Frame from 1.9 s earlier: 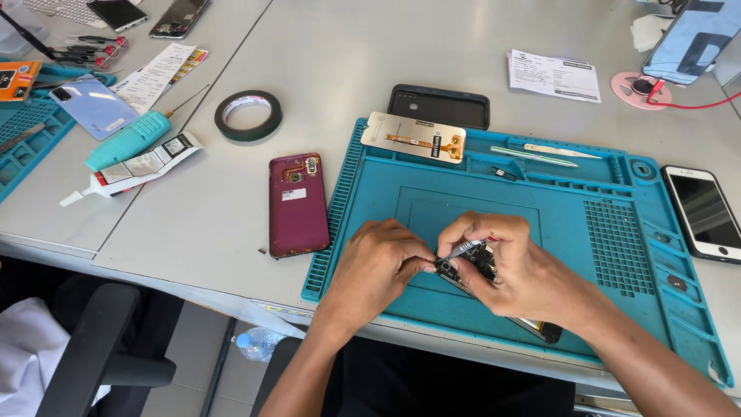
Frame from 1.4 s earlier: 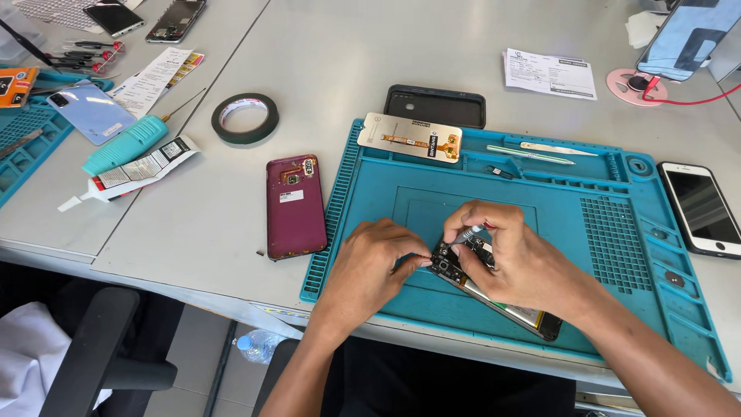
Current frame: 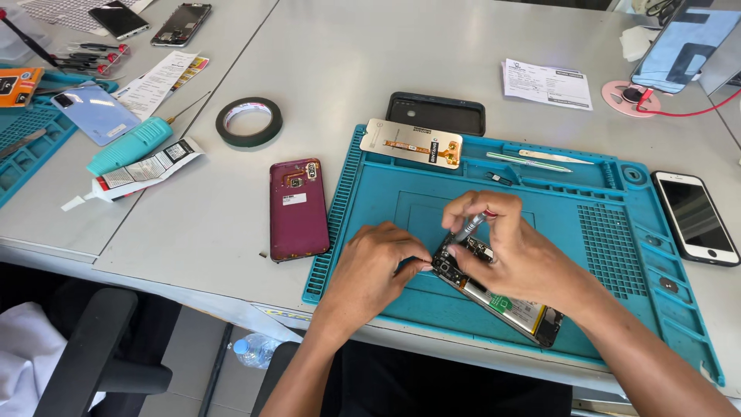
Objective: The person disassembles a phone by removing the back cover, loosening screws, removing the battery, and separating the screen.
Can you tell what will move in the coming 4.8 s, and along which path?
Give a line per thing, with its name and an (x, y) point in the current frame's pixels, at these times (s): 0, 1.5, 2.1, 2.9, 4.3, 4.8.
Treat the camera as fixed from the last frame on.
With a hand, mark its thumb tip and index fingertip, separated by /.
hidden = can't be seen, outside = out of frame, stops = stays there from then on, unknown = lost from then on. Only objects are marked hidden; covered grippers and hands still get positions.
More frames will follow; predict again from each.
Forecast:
red-capped precision screwdriver: (469, 227) (579, 122) (496, 187) (484, 204) (496, 196) (485, 196)
left hand: (421, 264)/(428, 262) (473, 165)/(480, 166) (457, 218)/(463, 211) (460, 240)/(465, 224) (471, 196)/(475, 192) (479, 174)/(485, 177)
right hand: (464, 249)/(464, 212) (549, 133)/(566, 120) (475, 207)/(495, 143) (470, 214)/(478, 181) (482, 215)/(490, 171) (476, 210)/(477, 176)

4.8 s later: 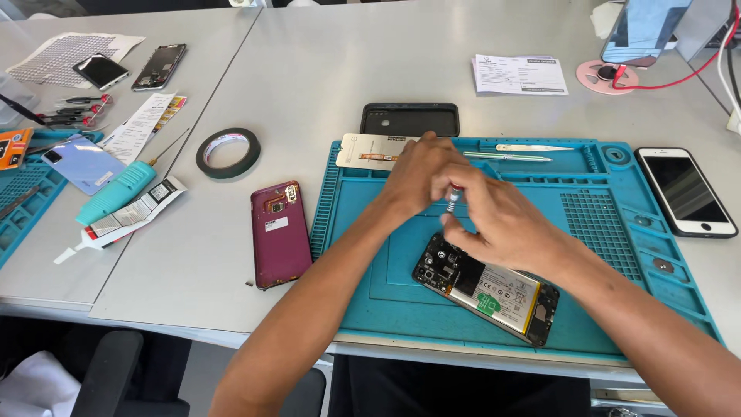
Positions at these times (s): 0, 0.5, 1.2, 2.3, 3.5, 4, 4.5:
red-capped precision screwdriver: (453, 200) (457, 204) (484, 179) (569, 119) (560, 126) (552, 141) (558, 197)
opened phone body: (485, 288) (485, 288) (485, 288) (491, 246) (484, 244) stops
black motherboard cover plate: (441, 264) (441, 264) (441, 264) (456, 236) hidden (288, 237) (277, 232)
white phone battery with yellow edges: (500, 294) (500, 294) (500, 294) (502, 248) (493, 245) stops
green battery pull tab: (487, 305) (487, 305) (487, 305) (495, 260) stops
left hand: (454, 176)/(460, 178) (433, 233)/(444, 218) (449, 234)/(454, 225) (446, 280)/(460, 223) (322, 149)/(340, 126) (316, 277)/(312, 255) (338, 255)/(328, 232)
right hand: (448, 215)/(440, 182) (452, 222)/(446, 179) (469, 203)/(476, 159) (546, 139)/(571, 92) (556, 135)/(542, 111) (550, 152)/(538, 135) (549, 204)/(540, 195)

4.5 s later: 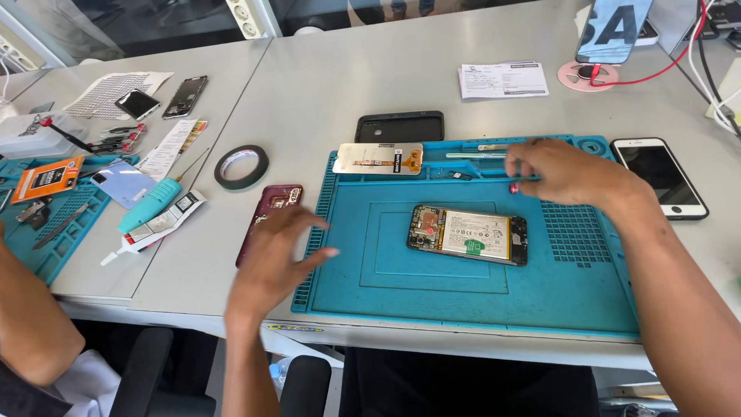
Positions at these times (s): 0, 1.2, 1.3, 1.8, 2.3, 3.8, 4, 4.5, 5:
red-capped precision screwdriver: (533, 186) (547, 180) stops
opened phone body: (467, 234) (436, 168) (440, 170) (447, 170) (450, 173) (450, 174) (455, 175) (447, 170) (449, 173)
white phone battery with yellow edges: (476, 235) (433, 182) (435, 183) (439, 183) stops
green battery pull tab: (474, 247) (422, 190) (423, 189) (429, 190) stops
left hand: (329, 245)/(320, 225) (401, 118)/(455, 94) (415, 114)/(447, 127) (425, 131)/(438, 147) (430, 129)/(437, 144) (445, 130)/(445, 132) (444, 141)/(456, 129) (437, 128)/(443, 132) (445, 127)/(446, 130)
right hand: (524, 193)/(517, 186) (421, 226)/(439, 230) (419, 221)/(436, 223) (423, 210)/(443, 211) (420, 206)/(446, 214) (418, 222)/(443, 229) (421, 218)/(450, 227) (419, 218)/(446, 227) (421, 225)/(447, 226)

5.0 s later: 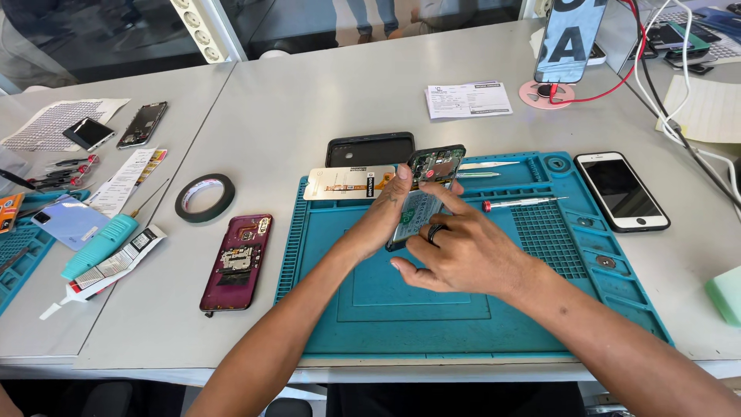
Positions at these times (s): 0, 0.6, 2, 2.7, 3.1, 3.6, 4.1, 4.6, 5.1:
opened phone body: (424, 197) (400, 183) (401, 197) (411, 199) (413, 200) (413, 191) (398, 199) (405, 204) (407, 194)
white phone battery with yellow edges: (418, 212) (404, 194) (406, 205) (411, 208) (413, 207) (407, 208) (402, 208) (409, 219) (407, 212)
green battery pull tab: (408, 217) (392, 203) (400, 221) (410, 220) (407, 218) (402, 216) (397, 214) stops
left hand: (417, 155)/(418, 155) (364, 142)/(430, 148) (357, 169)/(428, 173) (380, 165)/(402, 167) (398, 162)/(433, 178) (390, 170)/(409, 133) (363, 169)/(396, 151) (375, 163)/(405, 158) (366, 144)/(400, 151)
right hand: (399, 254)/(425, 254) (403, 247)/(433, 263) (396, 265)/(429, 274) (420, 222)/(422, 205) (419, 215)/(430, 211) (422, 220)/(437, 221) (403, 212)/(391, 194) (409, 212)/(407, 217) (414, 210)/(413, 217)

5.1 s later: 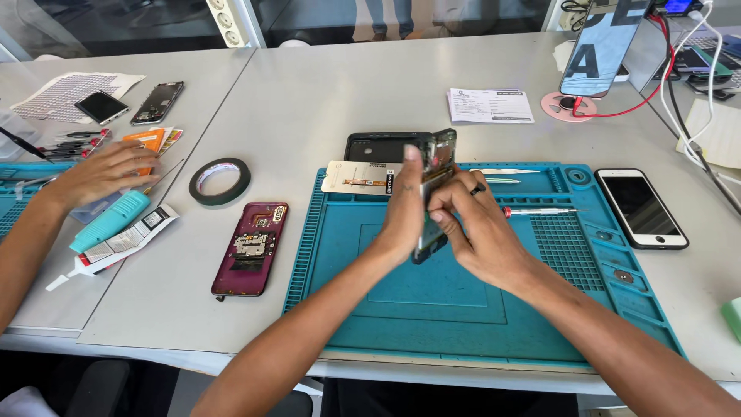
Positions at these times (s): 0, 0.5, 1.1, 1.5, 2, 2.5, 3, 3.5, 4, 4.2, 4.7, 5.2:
opened phone body: (433, 195) (426, 204) (434, 206) (432, 207) (434, 208) (425, 185) (439, 190) (445, 178) (428, 204) (429, 203) (425, 196) (424, 193)
green battery pull tab: (418, 216) (417, 216) (428, 226) (425, 228) (427, 229) hidden hidden hidden hidden hidden hidden hidden
left hand: (400, 141)/(426, 151) (388, 147)/(434, 163) (414, 141)/(427, 157) (405, 152)/(434, 166) (406, 155)/(448, 172) (402, 155)/(429, 134) (447, 174)/(442, 134) (451, 171)/(450, 138) (446, 152)/(468, 174) (465, 162)/(465, 183) (470, 189)/(464, 174) (470, 205)/(461, 180)
right hand: (438, 211)/(437, 218) (429, 210)/(421, 204) (439, 213)/(435, 226) (434, 215)/(431, 225) (450, 223)/(434, 231) (435, 216)/(435, 204) (429, 227)/(434, 213) (428, 231)/(427, 229) (411, 235)/(437, 256) stops

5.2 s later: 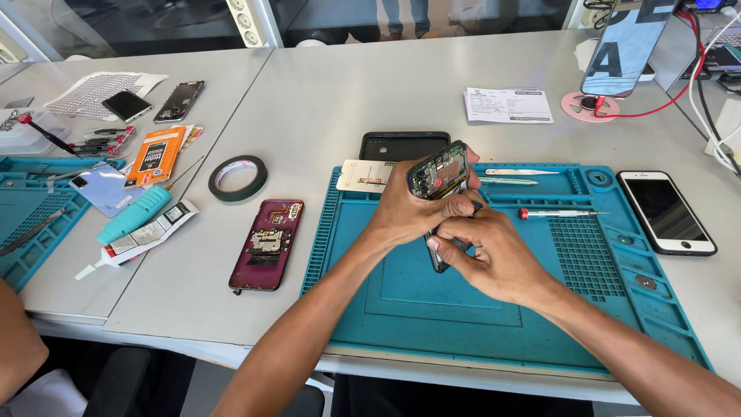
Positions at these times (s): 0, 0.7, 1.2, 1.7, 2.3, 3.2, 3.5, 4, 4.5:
opened phone body: (441, 195) (454, 197) (456, 217) (454, 200) (454, 205) (417, 188) (413, 184) (408, 183) (416, 196)
white phone battery with yellow edges: hidden hidden hidden hidden (452, 216) (499, 266) (479, 294) stops
green battery pull tab: hidden hidden hidden hidden hidden hidden (541, 199) (569, 207) hidden
left hand: (487, 208)/(479, 183) (493, 196)/(494, 161) (479, 186)/(498, 200) (466, 175)/(479, 164) (429, 156)/(474, 164) (350, 132)/(433, 148) (356, 119)/(429, 139) (357, 122)/(429, 139) (382, 127)/(447, 151)
right hand: (429, 238)/(457, 260) (428, 246)/(444, 241) (422, 261)/(461, 279) (433, 257)/(451, 237) (424, 251)/(443, 267) (529, 222)/(519, 237) (542, 163)/(532, 208) (546, 229)/(532, 221) (592, 322)/(562, 248)

